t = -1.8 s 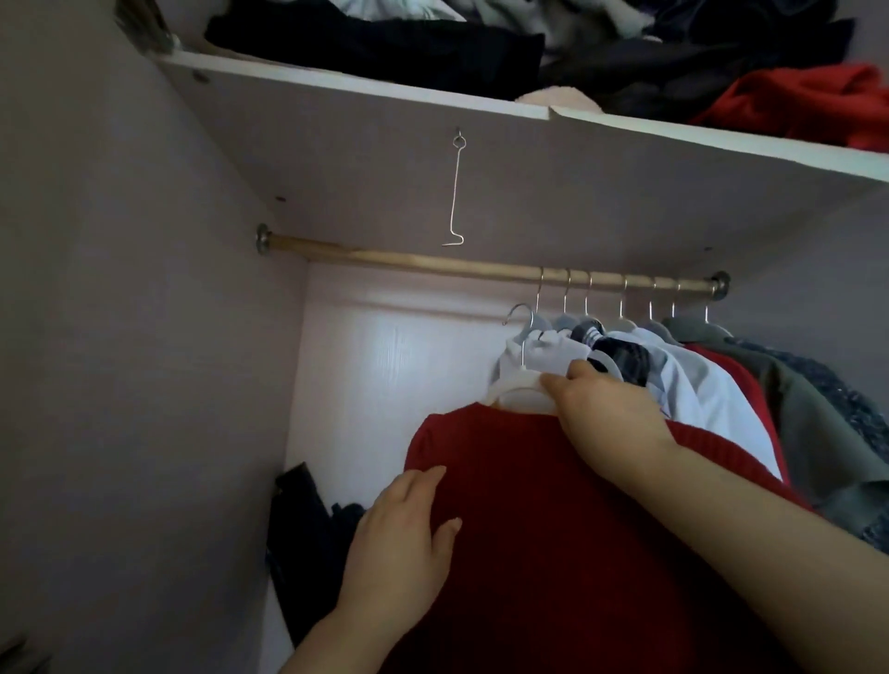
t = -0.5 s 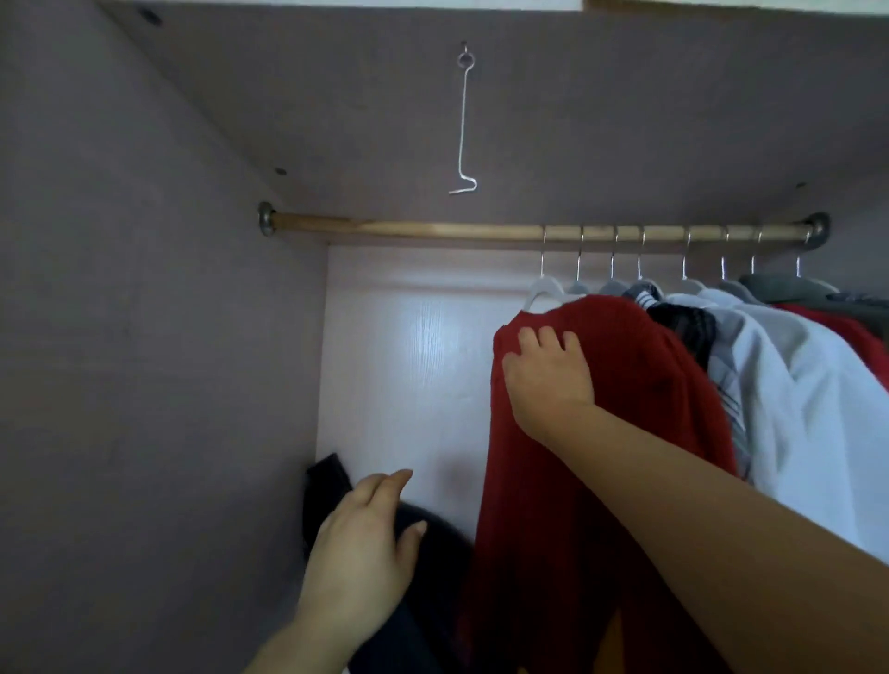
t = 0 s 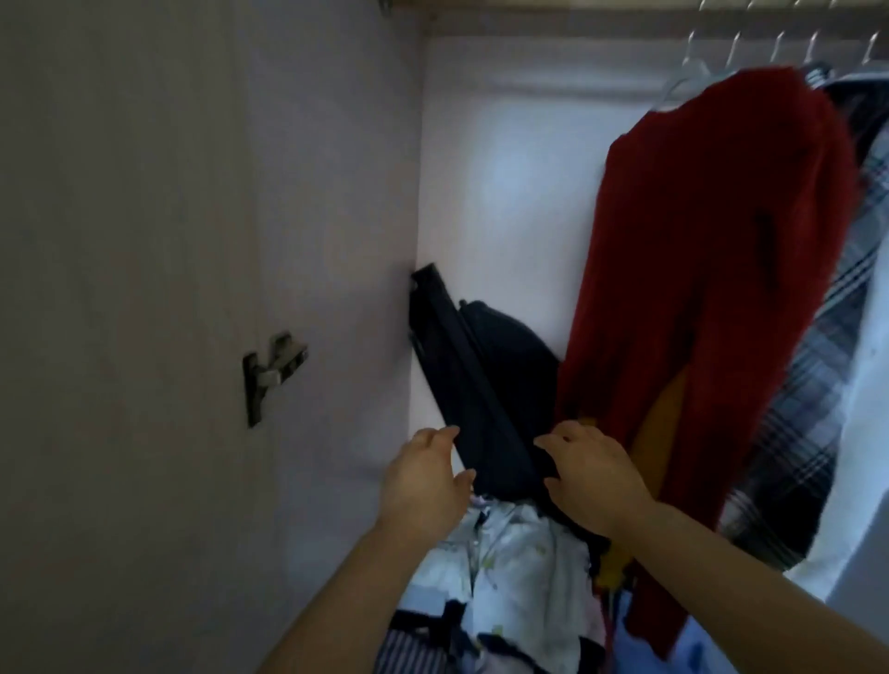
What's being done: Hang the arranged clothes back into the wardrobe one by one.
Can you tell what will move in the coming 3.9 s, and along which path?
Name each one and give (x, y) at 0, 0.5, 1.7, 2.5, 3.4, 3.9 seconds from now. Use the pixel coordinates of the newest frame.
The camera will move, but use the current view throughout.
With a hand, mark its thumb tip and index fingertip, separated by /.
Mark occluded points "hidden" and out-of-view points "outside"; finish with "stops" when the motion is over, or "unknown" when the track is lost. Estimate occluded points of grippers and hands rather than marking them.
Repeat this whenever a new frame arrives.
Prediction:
left hand: (469, 457)/(451, 411) outside unknown
right hand: (538, 468)/(528, 426) outside unknown

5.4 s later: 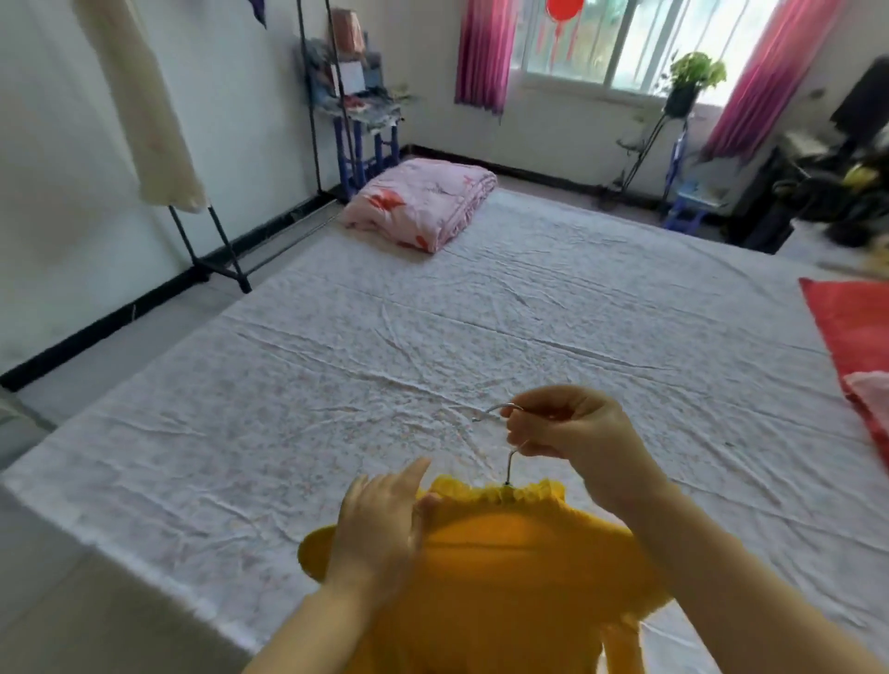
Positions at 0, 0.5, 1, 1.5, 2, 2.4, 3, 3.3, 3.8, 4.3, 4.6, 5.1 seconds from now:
yellow ribbed sweater on a hanger: (500, 598) outside outside hidden hidden hidden hidden hidden hidden hidden hidden hidden
left hand: (437, 483)/(432, 438) outside unknown
right hand: (506, 425)/(506, 413) outside unknown

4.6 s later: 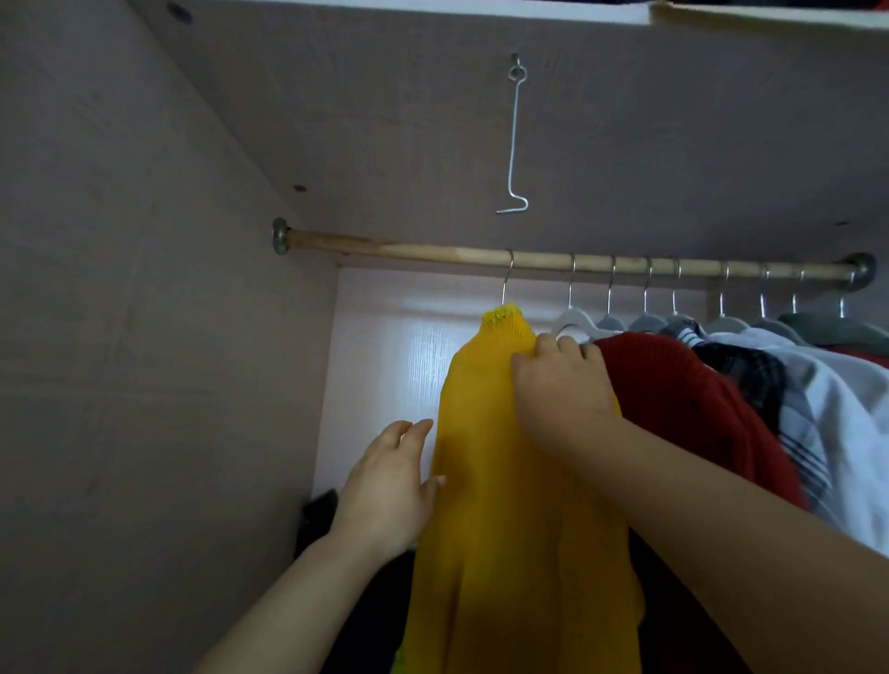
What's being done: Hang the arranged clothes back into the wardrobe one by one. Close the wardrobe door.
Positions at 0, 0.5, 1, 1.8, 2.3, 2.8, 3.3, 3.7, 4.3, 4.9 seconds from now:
yellow ribbed sweater on a hanger: (517, 514) (532, 571) (532, 571) (532, 571) (532, 571) (532, 571) hidden hidden hidden hidden
white wardrobe door with gold scrollwork: hidden hidden hidden hidden hidden hidden hidden hidden (116, 591) (191, 643)
left hand: (446, 460)/(428, 401) (481, 598)/(458, 502) outside unknown
right hand: (529, 384)/(520, 362) (565, 565)/(526, 509) outside unknown

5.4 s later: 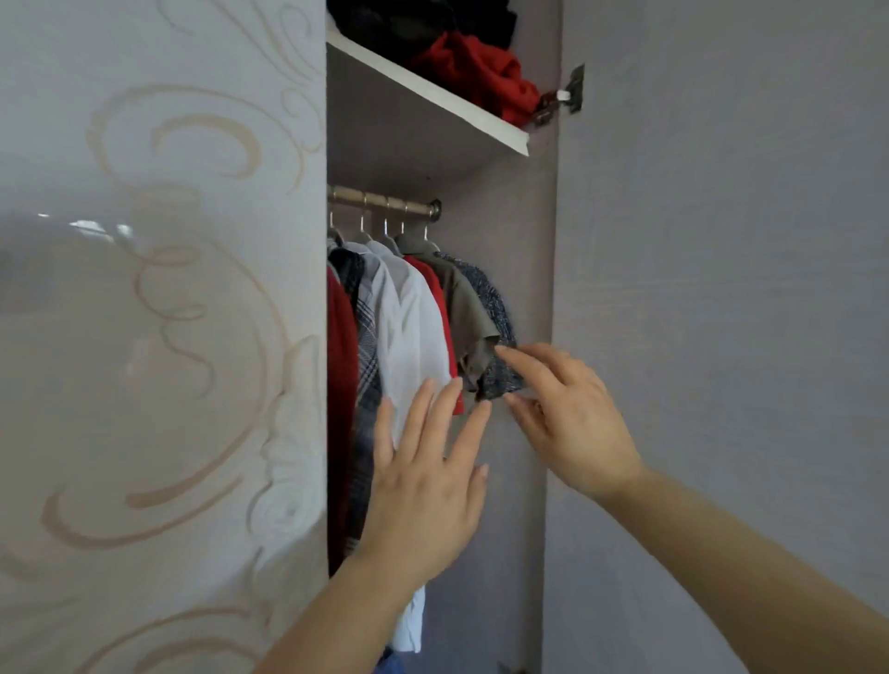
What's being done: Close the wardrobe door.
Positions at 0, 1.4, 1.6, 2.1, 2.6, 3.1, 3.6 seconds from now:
white wardrobe door with gold scrollwork: (722, 333) (847, 334) outside (598, 327) (489, 334) (467, 344) (501, 367)
left hand: (479, 461)/(475, 404) outside outside/(860, 330) (525, 338)/(512, 302) (364, 351)/(365, 300) (349, 344)/(346, 305) (335, 511)/(337, 441)
right hand: (508, 395)/(503, 349) outside outside (498, 482)/(530, 396) (343, 444)/(383, 380) (348, 423)/(369, 377) (393, 524)/(387, 446)

